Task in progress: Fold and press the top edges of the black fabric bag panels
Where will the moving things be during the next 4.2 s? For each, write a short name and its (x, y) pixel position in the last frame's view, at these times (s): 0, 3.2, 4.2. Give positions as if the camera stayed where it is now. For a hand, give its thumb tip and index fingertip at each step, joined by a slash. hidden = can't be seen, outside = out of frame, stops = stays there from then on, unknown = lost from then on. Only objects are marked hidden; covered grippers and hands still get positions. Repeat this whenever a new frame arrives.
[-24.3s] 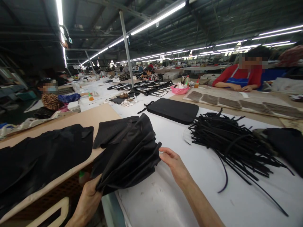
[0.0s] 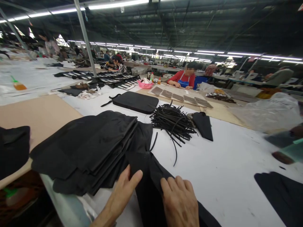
black fabric panel: (159, 192) (157, 206) (162, 206)
left hand: (144, 170)/(147, 163) (123, 165)/(130, 160) (143, 155)/(142, 158)
right hand: (166, 186)/(161, 191) outside/(218, 209) outside

